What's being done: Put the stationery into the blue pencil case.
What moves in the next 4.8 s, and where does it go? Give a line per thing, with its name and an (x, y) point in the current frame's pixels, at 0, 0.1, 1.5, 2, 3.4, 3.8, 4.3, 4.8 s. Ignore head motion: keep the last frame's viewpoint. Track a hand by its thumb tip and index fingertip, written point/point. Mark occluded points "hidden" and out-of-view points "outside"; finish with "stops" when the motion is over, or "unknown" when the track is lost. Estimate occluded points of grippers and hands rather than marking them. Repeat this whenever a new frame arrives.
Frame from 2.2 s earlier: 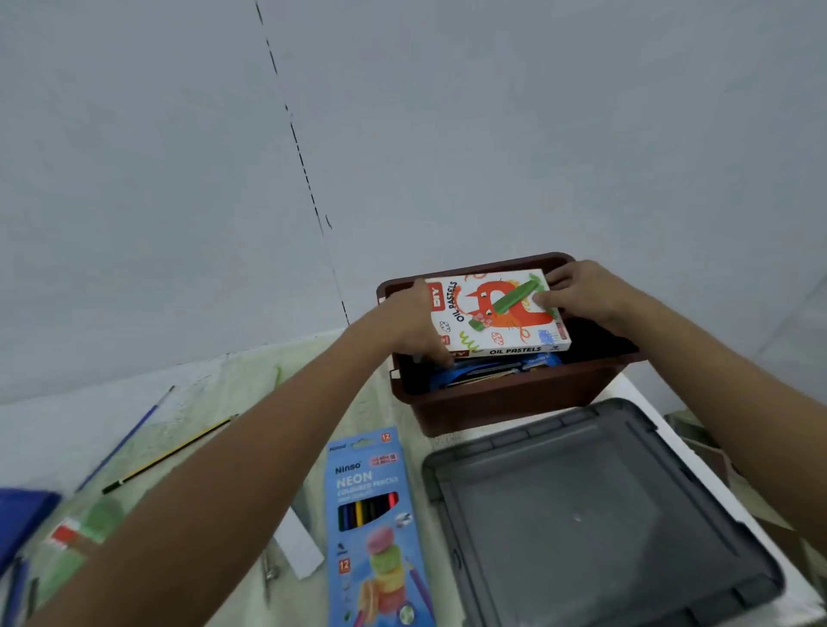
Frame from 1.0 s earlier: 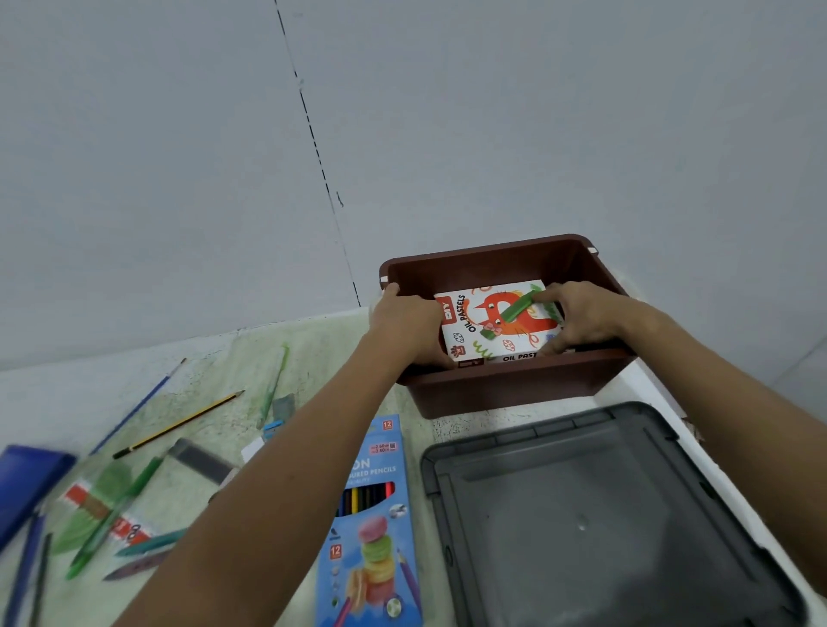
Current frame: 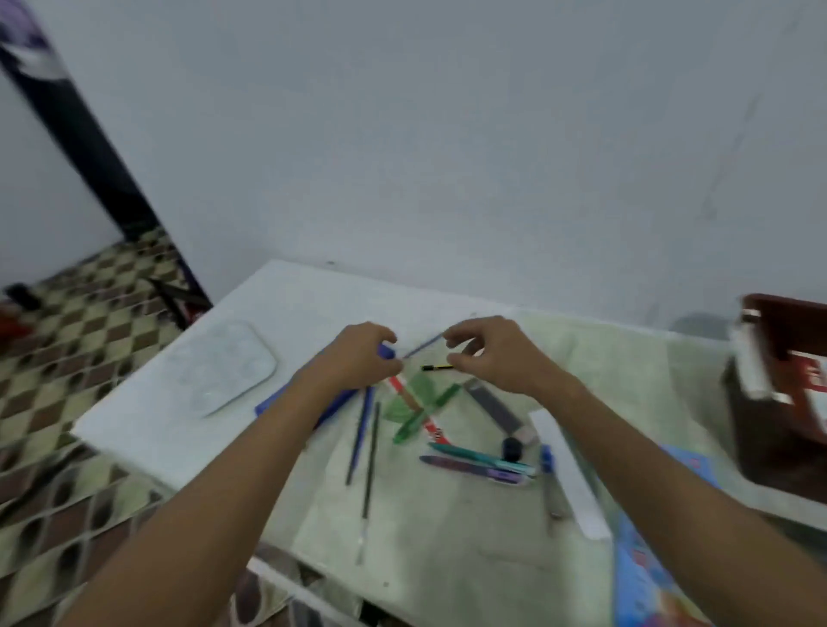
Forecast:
blue pencil case: (329, 398) (329, 398) (561, 404) (650, 464) (637, 468) (649, 464) (635, 469) (652, 477)
small gray case with pink end: (498, 410) (498, 410) (498, 410) (503, 419) (522, 403) (535, 444) (588, 465) (660, 494)
white flat ruler: (570, 472) (570, 472) (570, 472) (570, 472) (578, 406) (577, 442) (632, 463) (648, 470)
left hand: (401, 365)/(393, 339) (337, 391)/(326, 360) (504, 367)/(510, 351) (483, 412)/(504, 400) (524, 421)/(525, 398) (543, 464)/(533, 452) (623, 472)/(619, 482) (526, 398)/(577, 391)
right hand: (451, 360)/(444, 342) (397, 373)/(390, 351) (629, 395)/(625, 379) (691, 449)/(692, 434) (661, 450)/(665, 439) (662, 448)/(675, 435) (658, 457)/(657, 441) (683, 463)/(689, 451)

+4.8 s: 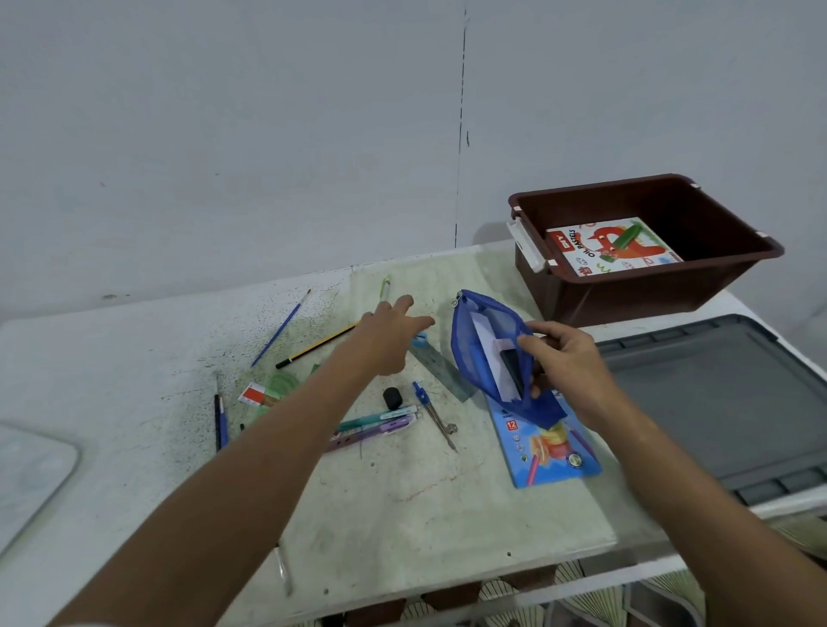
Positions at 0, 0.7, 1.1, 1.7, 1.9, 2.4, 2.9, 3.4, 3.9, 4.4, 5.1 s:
blue pencil case: (501, 358) (505, 356) (501, 355) (483, 359) (486, 357) (474, 356) (448, 362) (447, 363) (453, 364) (464, 362) (461, 361)
translucent ruler with blue label: (442, 367) (444, 370) (417, 323) (478, 354) (461, 349) (461, 349) (461, 349) (461, 349) hidden hidden hidden
teal and purple pens: (375, 427) (375, 427) (375, 427) (375, 427) (375, 427) (375, 427) (375, 426) (360, 406) (420, 345) (451, 341) (454, 344)
yellow and black pencil: (320, 344) (320, 344) (320, 344) (320, 344) (320, 344) (320, 344) (320, 344) (320, 344) (320, 344) (320, 344) (347, 324)
left hand: (389, 345)/(427, 320) (406, 373)/(410, 355) (407, 339)/(389, 333) (480, 338)/(455, 363) (446, 337)/(434, 331) (443, 327)/(444, 344) (373, 447)/(369, 411) (356, 416)/(353, 413) (438, 341)/(425, 356) (430, 324)/(439, 327) (326, 339)/(332, 334)
right hand: (516, 337)/(517, 327) (516, 336)/(515, 324) (514, 334)/(511, 321) (496, 343)/(486, 335) (505, 341)/(495, 333) (498, 342)/(493, 315) (470, 348)/(456, 315) (455, 368)/(451, 318) (460, 368)/(458, 314) (474, 367)/(469, 313) (465, 354)/(462, 308)

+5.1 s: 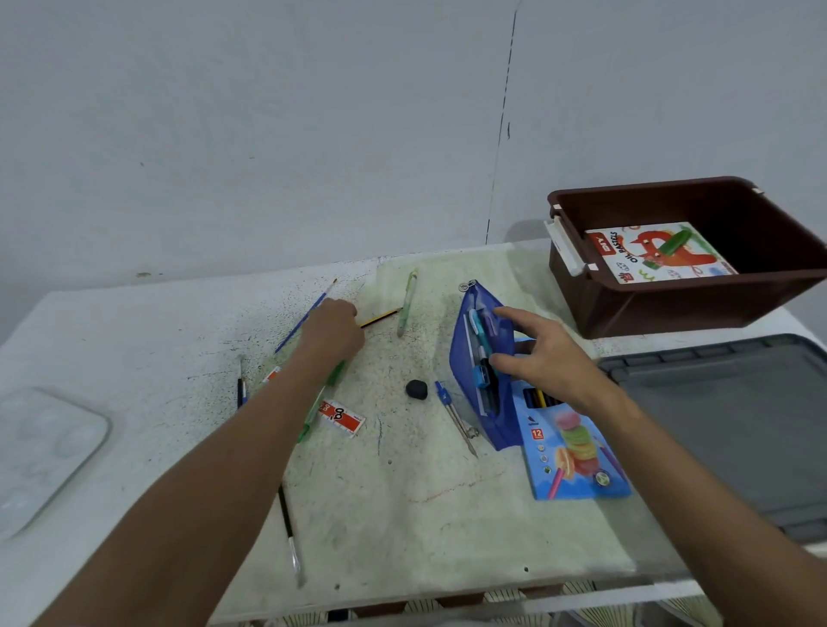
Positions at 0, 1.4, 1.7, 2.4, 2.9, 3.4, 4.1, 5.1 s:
blue pencil case: (486, 365) (493, 364) (488, 369) (479, 351) (469, 359) (456, 361) stops
yellow and black pencil: (372, 321) (460, 352) (468, 347) stops
pale green pen: (407, 303) (473, 345) (467, 347) (454, 351) (454, 351) (454, 351) (454, 351) hidden
dark green pen: (320, 398) (320, 398) (320, 398) (320, 398) (320, 398) (303, 367) (346, 292) (446, 353)
green transparent protractor: (296, 393) (296, 393) (296, 393) (296, 393) (300, 390) (302, 388) (370, 329) (438, 351)
left hand: (348, 332)/(355, 327) (472, 354)/(461, 362) (477, 337)/(465, 339) (454, 334)/(450, 350) (338, 388)/(319, 385) (325, 388)/(299, 382) (363, 300)/(358, 314) (426, 314)/(422, 330)
right hand: (491, 358)/(491, 309) (489, 370)/(503, 307) (490, 381)/(493, 313) (499, 350)/(495, 300) (480, 354)/(473, 307) (468, 359)/(459, 310) (457, 368)/(459, 306) (458, 372)/(462, 308)

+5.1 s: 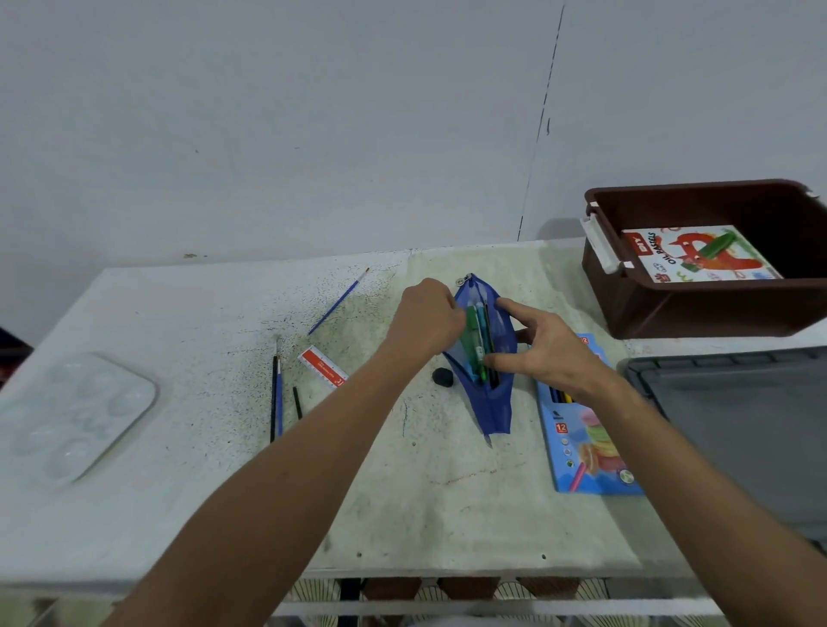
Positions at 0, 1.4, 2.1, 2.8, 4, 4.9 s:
blue pencil case: (483, 352) (479, 359) (446, 356) (482, 355) (556, 359) (572, 358)
dark green pen: (476, 341) (563, 355) stops
green transparent protractor: (468, 339) (533, 343) stops
red and white ruler: (328, 370) (328, 370) (328, 370) (336, 407) (445, 391) (620, 351)
left hand: (457, 304)/(452, 319) (438, 329)/(435, 331) (317, 397)/(296, 410) (340, 377)/(338, 371) (448, 385)/(449, 371) (562, 329)/(547, 329)
right hand: (486, 361)/(493, 299) (498, 334)/(483, 307) (466, 328)/(444, 302) (501, 326)/(490, 294) (568, 363)/(570, 306) (581, 364)/(585, 302)

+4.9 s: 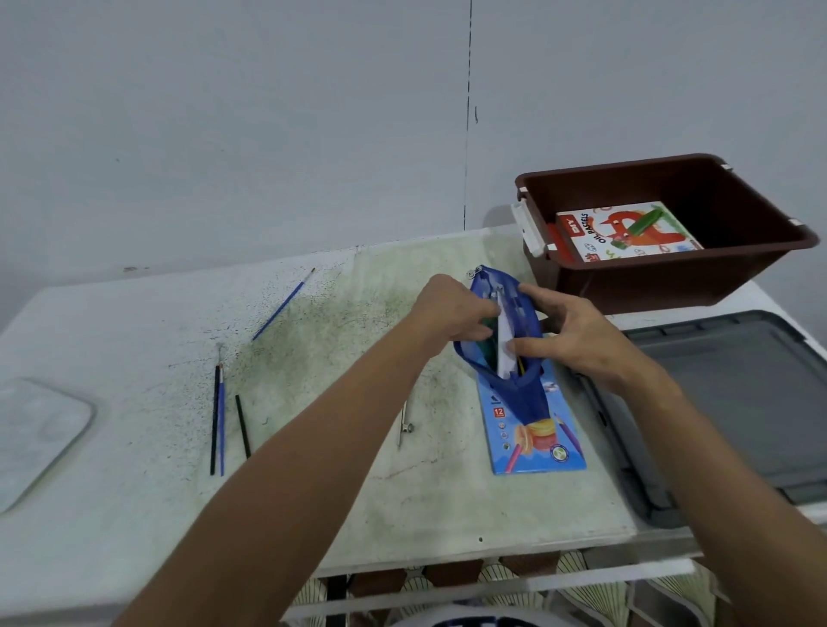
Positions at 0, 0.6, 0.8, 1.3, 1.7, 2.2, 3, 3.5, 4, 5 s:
blue pencil case: (504, 343) (502, 343) (499, 342) (509, 345) (517, 348) (492, 356) (380, 379) (341, 343) (344, 341) (647, 206)
red and white ruler: (505, 334) (536, 345) (536, 345) (536, 345) (536, 345) (536, 345) hidden hidden hidden hidden
metal compass with blue top: (404, 421) (405, 406) (402, 403) (479, 339) hidden hidden hidden hidden hidden hidden
left hand: (494, 314)/(481, 316) (424, 392)/(396, 394) (407, 398)/(399, 398) (479, 310)/(477, 319) (478, 296)/(475, 286) (461, 284)/(457, 276) (339, 327)/(330, 344) (235, 362)/(242, 364) (281, 380)/(269, 340) (613, 213)/(569, 156)
right hand: (510, 348)/(515, 286) (514, 339)/(515, 287) (510, 345)/(510, 287) (520, 352)/(521, 288) (540, 354)/(540, 295) (508, 292)/(491, 278) (352, 300)/(344, 300) (389, 281)/(389, 280) (378, 322)/(384, 287) (712, 199)/(711, 164)

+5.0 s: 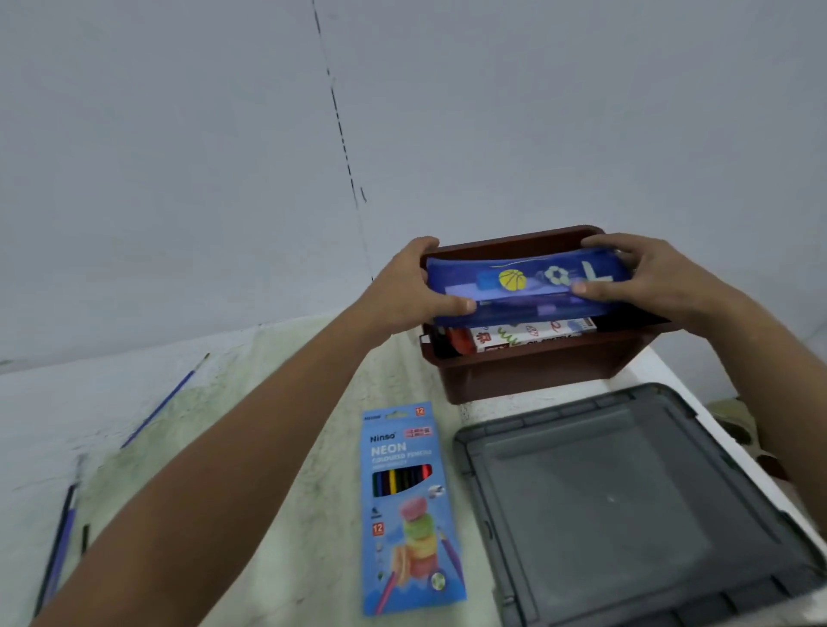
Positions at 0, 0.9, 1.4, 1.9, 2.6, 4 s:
oil pastels box: (530, 331) (516, 291) (519, 273) (522, 255) (524, 303) (496, 316)
blue pencil case: (526, 287) (506, 311) (518, 289) (525, 318) (538, 335) hidden
left hand: (476, 306)/(438, 243) (462, 304)/(462, 290) (469, 297)/(463, 291) (479, 308)/(468, 296) (495, 317)/(477, 286) (418, 308)/(419, 293)
right hand: (574, 287)/(577, 247) (567, 325)/(547, 252) (570, 274)/(560, 231) (561, 250)/(554, 217) (574, 320)/(560, 291) (490, 315)/(495, 294)

